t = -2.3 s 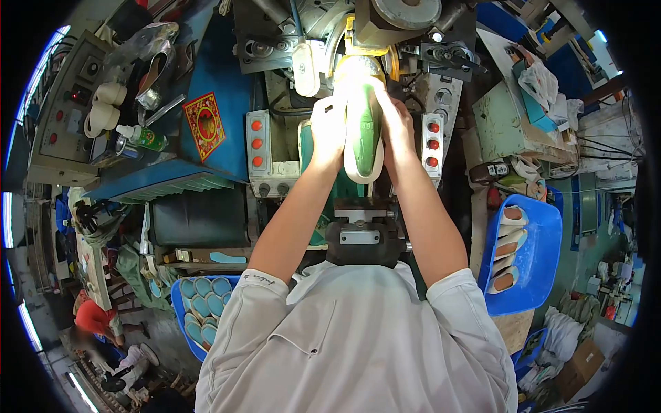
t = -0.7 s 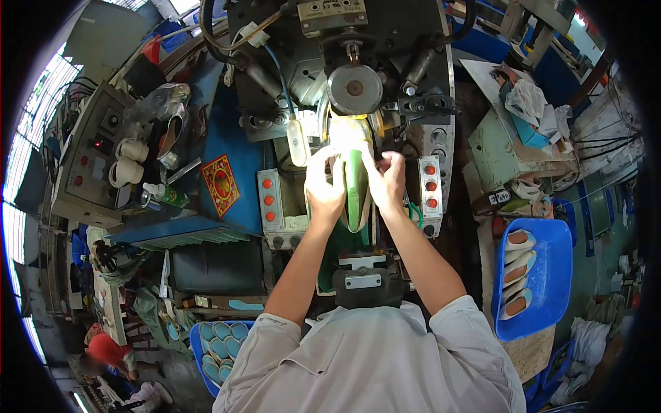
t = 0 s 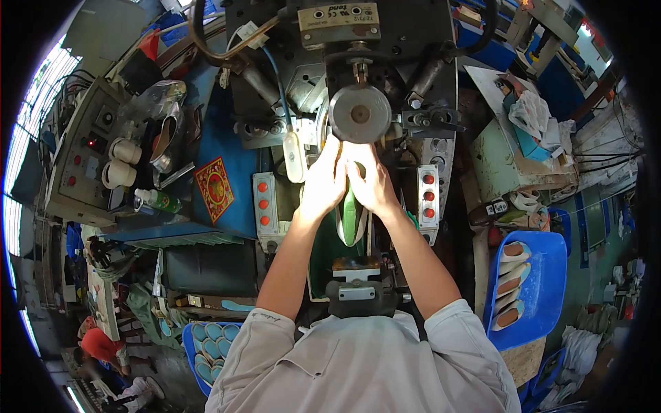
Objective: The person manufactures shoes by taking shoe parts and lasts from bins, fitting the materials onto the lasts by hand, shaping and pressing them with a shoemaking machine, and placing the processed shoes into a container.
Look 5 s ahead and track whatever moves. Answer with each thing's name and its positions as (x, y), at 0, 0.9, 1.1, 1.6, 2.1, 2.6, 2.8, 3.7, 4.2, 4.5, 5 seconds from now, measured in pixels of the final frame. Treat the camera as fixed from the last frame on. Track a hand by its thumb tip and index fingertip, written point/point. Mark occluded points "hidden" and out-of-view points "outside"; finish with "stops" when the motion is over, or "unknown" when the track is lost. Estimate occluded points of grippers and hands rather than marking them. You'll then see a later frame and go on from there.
cream shoe on green last: (351, 198) (350, 187) (349, 190) (350, 188) (352, 186) (349, 186) (351, 190) (350, 192) (349, 188) (349, 184) (349, 182)
left hand: (342, 161)/(339, 138) (331, 176)/(348, 175) (335, 178)/(349, 174) (327, 174)/(344, 172) (333, 176)/(341, 184) (304, 272)/(309, 271) (301, 297)/(306, 296) (313, 302)/(317, 300) (293, 298)/(297, 295) (283, 308)/(288, 305) (277, 304)/(281, 301)
right hand: (351, 166)/(357, 135) (373, 177)/(367, 177) (370, 178)/(366, 177) (354, 175)/(360, 176) (351, 179)/(353, 176) (348, 188)/(344, 185) (350, 193)/(349, 187) (346, 198)/(340, 198) (367, 178)/(350, 182) (369, 177)/(355, 179) (367, 176)/(356, 177)

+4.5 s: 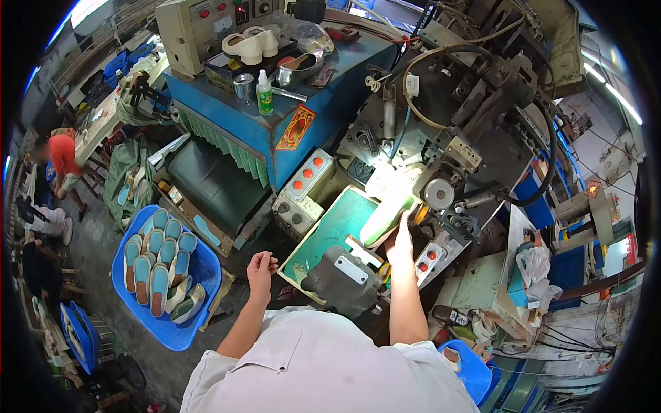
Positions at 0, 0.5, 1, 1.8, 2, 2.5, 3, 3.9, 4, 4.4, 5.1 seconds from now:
cream shoe on green last: (390, 208) (390, 207) (395, 214) (382, 280) (384, 291) (363, 289) (417, 315) hidden hidden hidden hidden
cream shoe on green last: (158, 289) (158, 289) (158, 289) (158, 289) (158, 289) (158, 289) (158, 289) (158, 289) (158, 289) (154, 282) (159, 273)
left hand: (266, 254)/(271, 255) (267, 246)/(271, 247) (328, 226)/(330, 224) (387, 286)/(399, 264) (392, 297)/(402, 275) (379, 292)/(381, 275) (446, 314)/(447, 295) (282, 278)/(283, 271) (233, 275)/(231, 269) (153, 287)/(147, 285) (153, 274)/(156, 275)
right hand: (409, 213)/(394, 209) (407, 212)/(396, 209) (411, 215)/(396, 213) (401, 287)/(415, 266) (402, 296)/(412, 276) (386, 291)/(381, 263) (399, 336)/(443, 320) (441, 302)/(462, 302) (437, 285)/(459, 284) (376, 265)/(400, 254) (289, 263)/(301, 232)

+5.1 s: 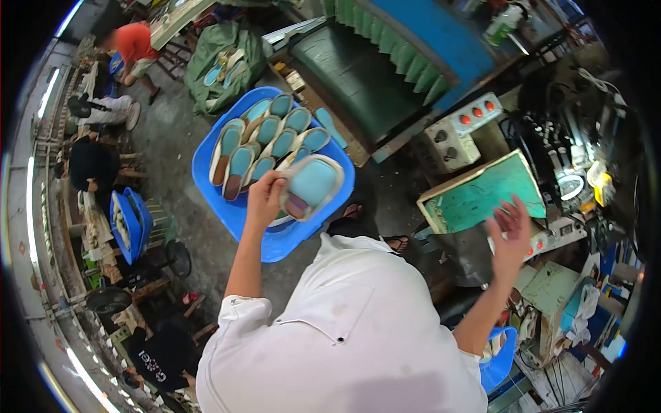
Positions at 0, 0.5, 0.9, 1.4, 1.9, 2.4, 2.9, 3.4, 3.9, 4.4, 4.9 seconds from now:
cream shoe on green last: (311, 187) (527, 320) (533, 303) (528, 299) (533, 268) (562, 209) (561, 207) (560, 205) (564, 205) (560, 208) (562, 201)
left hand: (284, 179)/(287, 181) (542, 284)/(546, 270) (511, 292)/(523, 290) (505, 296)/(533, 284) (523, 257)/(538, 243) (568, 191)/(562, 191) (568, 185)/(565, 190) (562, 188)/(558, 190) (572, 193)/(575, 183) (580, 200)/(590, 185) (567, 188)/(570, 180)
right hand: (492, 222)/(515, 197) (526, 333)/(535, 326) (518, 317)/(534, 314) (520, 303)/(546, 286) (527, 271)/(548, 257) (577, 213)/(568, 211) (580, 207)/(570, 208) (580, 208)/(564, 206) (572, 207)/(553, 201) stops

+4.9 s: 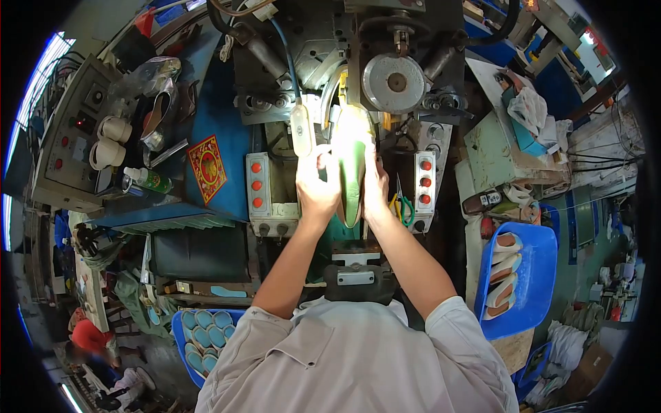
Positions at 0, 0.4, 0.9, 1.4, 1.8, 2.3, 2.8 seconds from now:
left hand: (335, 158)/(329, 147) (335, 160)/(342, 159) (333, 157)/(341, 163) (336, 159)/(342, 164) (303, 225)/(300, 216) (273, 271)/(273, 262) unknown
right hand: (373, 148)/(357, 157) (375, 150)/(359, 153) (375, 149)/(358, 152) (375, 149)/(359, 153) (350, 160)/(344, 159) (357, 176)/(354, 167) (347, 187)/(342, 174)

